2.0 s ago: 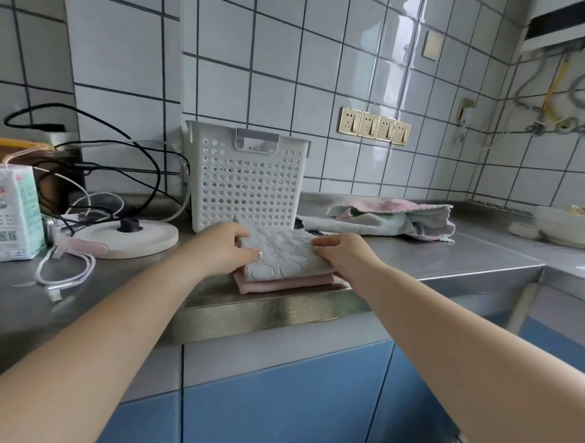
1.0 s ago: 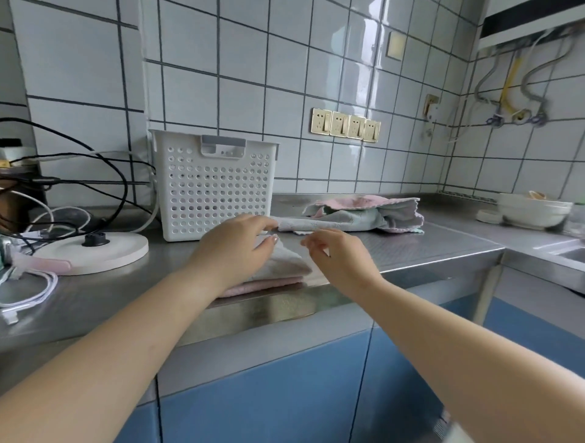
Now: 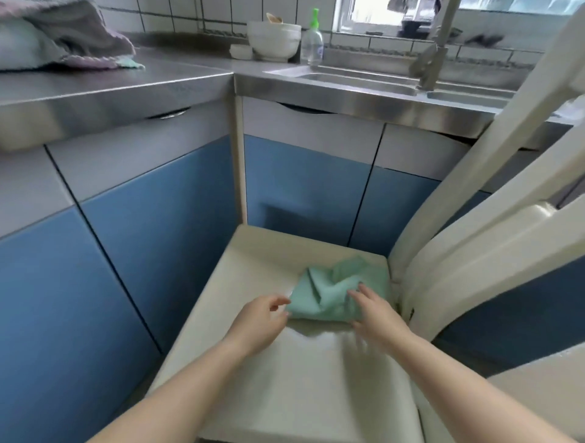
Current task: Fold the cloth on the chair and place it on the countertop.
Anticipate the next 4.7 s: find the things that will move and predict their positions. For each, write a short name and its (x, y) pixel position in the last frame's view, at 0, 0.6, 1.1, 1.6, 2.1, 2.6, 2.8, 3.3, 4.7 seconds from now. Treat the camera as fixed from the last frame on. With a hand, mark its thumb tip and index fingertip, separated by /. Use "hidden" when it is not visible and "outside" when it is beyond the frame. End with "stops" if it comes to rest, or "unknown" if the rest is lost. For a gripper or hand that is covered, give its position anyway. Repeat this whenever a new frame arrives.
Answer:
pink and green cloth: (336, 290) (343, 290) (314, 298) (266, 317) (293, 265) (298, 243) (289, 302) (279, 380) (279, 357)
left hand: (288, 311)/(289, 300) (308, 309)/(310, 290) (314, 267)/(310, 266) (285, 228)/(285, 229) (218, 180)/(227, 189) (208, 221)/(223, 222) (216, 325)/(224, 324) (212, 381)/(213, 377) (269, 358)/(260, 320)
right hand: (348, 318)/(348, 283) (309, 330)/(318, 316) (324, 273)/(323, 274) (300, 264)/(298, 227) (361, 197)/(357, 204) (375, 236)/(366, 234) (362, 331)/(356, 326) (357, 394)/(357, 395) (291, 362)/(291, 329)

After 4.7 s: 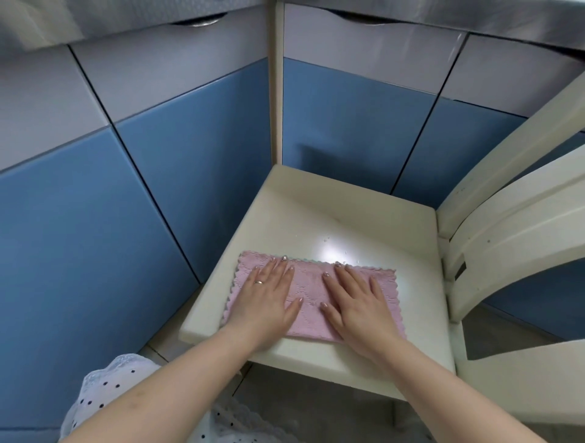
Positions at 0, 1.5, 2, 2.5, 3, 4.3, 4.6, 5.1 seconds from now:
pink and green cloth: (311, 297) (310, 346) (317, 284) (315, 283) (314, 268) (284, 277) (102, 165) hidden
left hand: (301, 296)/(292, 260) (270, 361)/(293, 327) (288, 285)/(269, 247) (286, 281)/(274, 249) (311, 277)/(305, 247) (245, 277)/(256, 245) outside unknown
right hand: (324, 302)/(324, 272) (354, 392)/(335, 360) (354, 289)/(352, 305) (352, 279)/(351, 278) (308, 280)/(312, 253) (314, 264)/(315, 253) (156, 126)/(138, 123) outside

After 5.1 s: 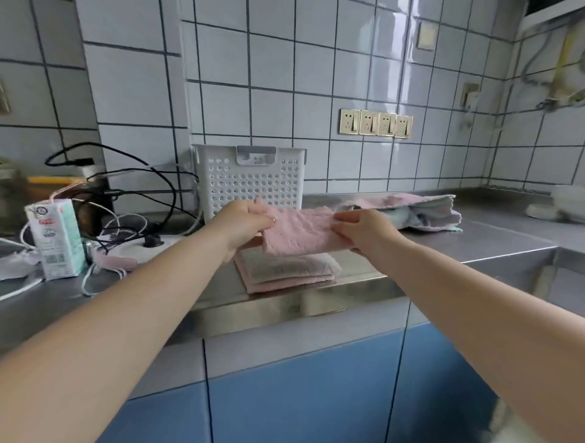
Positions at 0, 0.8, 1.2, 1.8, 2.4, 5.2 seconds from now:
pink and green cloth: (304, 231) (287, 252) (287, 252) (284, 250) (274, 219) (233, 192)
folded grey cloth: (288, 266) (288, 266) (288, 266) (285, 289) hidden (243, 208)
folded pink cloth: (288, 284) (288, 284) (288, 284) (283, 299) hidden hidden
left hand: (275, 220)/(272, 208) (280, 222)/(290, 215) (281, 241)/(282, 228) (275, 245)/(248, 235) (242, 209)/(244, 216) (230, 191)/(221, 188)
right hand: (330, 221)/(329, 213) (292, 226)/(281, 220) (293, 247)/(290, 242) (297, 242)/(305, 244) (288, 208)/(289, 224) (240, 186)/(246, 195)

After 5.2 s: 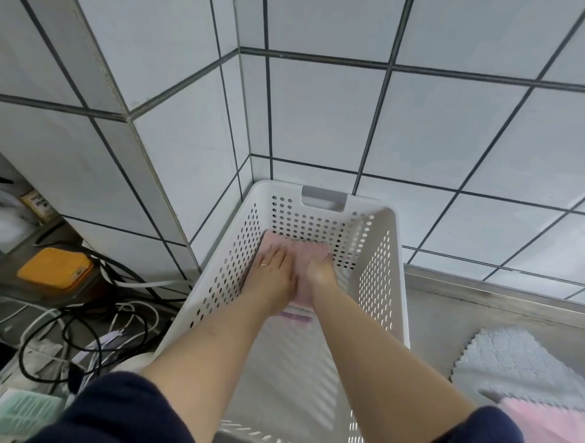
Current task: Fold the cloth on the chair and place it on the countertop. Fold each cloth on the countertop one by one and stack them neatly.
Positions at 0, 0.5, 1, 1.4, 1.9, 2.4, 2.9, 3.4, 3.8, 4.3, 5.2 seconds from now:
pink and green cloth: (298, 265) (298, 270) (285, 275) (285, 275) (285, 275) (285, 275) (285, 275) hidden hidden hidden hidden
folded grey cloth: (298, 311) (289, 305) (273, 310) (273, 310) (273, 310) (273, 310) (273, 310) hidden hidden hidden hidden
green and pink quilted cloth: (544, 422) (544, 422) (544, 422) (544, 422) (544, 422) outside (539, 403) (551, 394) outside outside outside
left hand: (291, 270)/(286, 246) (285, 261)/(286, 245) (309, 256)/(316, 236) outside outside outside outside/(548, 438) (526, 418)/(533, 413) outside outside outside
right hand: (315, 253)/(326, 254) (313, 261)/(317, 260) (365, 265)/(361, 240) outside outside outside outside outside outside unknown

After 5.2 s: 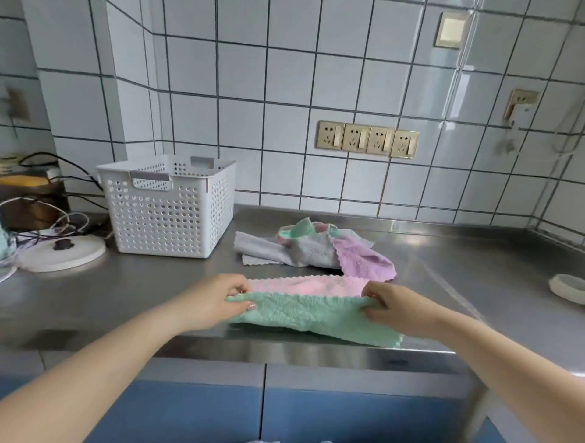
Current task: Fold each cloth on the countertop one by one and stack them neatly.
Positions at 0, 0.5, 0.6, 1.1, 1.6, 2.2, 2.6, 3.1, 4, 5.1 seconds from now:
green and pink quilted cloth: (311, 306) (313, 324) (312, 318) (307, 316) (308, 313) (308, 313) (301, 310) (294, 338) (285, 295) (279, 297)
left hand: (258, 303)/(250, 303) (260, 305)/(258, 300) (259, 293)/(258, 286) (259, 288)/(254, 276) (293, 301)/(295, 283) (280, 303)/(269, 281) (317, 337)/(311, 345) (245, 329)/(253, 334) (262, 307)/(263, 283) (265, 276)/(268, 263)
right hand: (363, 309)/(369, 308) (360, 306)/(364, 304) (357, 293)/(360, 290) (345, 288)/(346, 280) (301, 301)/(292, 286) (336, 308)/(341, 293) (316, 292)/(293, 294) (327, 309)/(302, 310) (312, 293)/(317, 311) (288, 268)/(286, 261)

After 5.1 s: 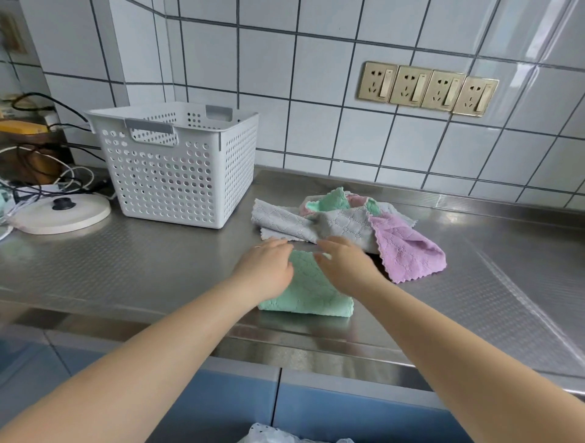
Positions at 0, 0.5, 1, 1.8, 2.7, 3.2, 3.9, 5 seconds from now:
green and pink quilted cloth: (306, 286) (306, 286) (304, 284) (174, 255) (136, 265) (136, 265) hidden hidden
purple and grey cloth: (408, 249) (408, 249) (408, 249) (408, 249) (408, 249) (408, 237) (419, 234) (440, 138)
grey scalloped cloth: (322, 226) (322, 226) (322, 226) (322, 226) (322, 226) (322, 226) (342, 218) (338, 222)
left hand: (288, 258)/(291, 241) (284, 275)/(278, 251) (277, 276)/(274, 255) (127, 240)/(142, 216) (266, 227)/(277, 212) (357, 226)/(379, 217) (355, 196)/(355, 195) (436, 83)/(411, 110)
right hand: (315, 251)/(314, 240) (312, 278)/(318, 259) (328, 294)/(330, 276) (184, 263)/(194, 245) (320, 240)/(319, 228) (379, 247)/(386, 250) (423, 187)/(415, 184) (455, 67)/(447, 73)

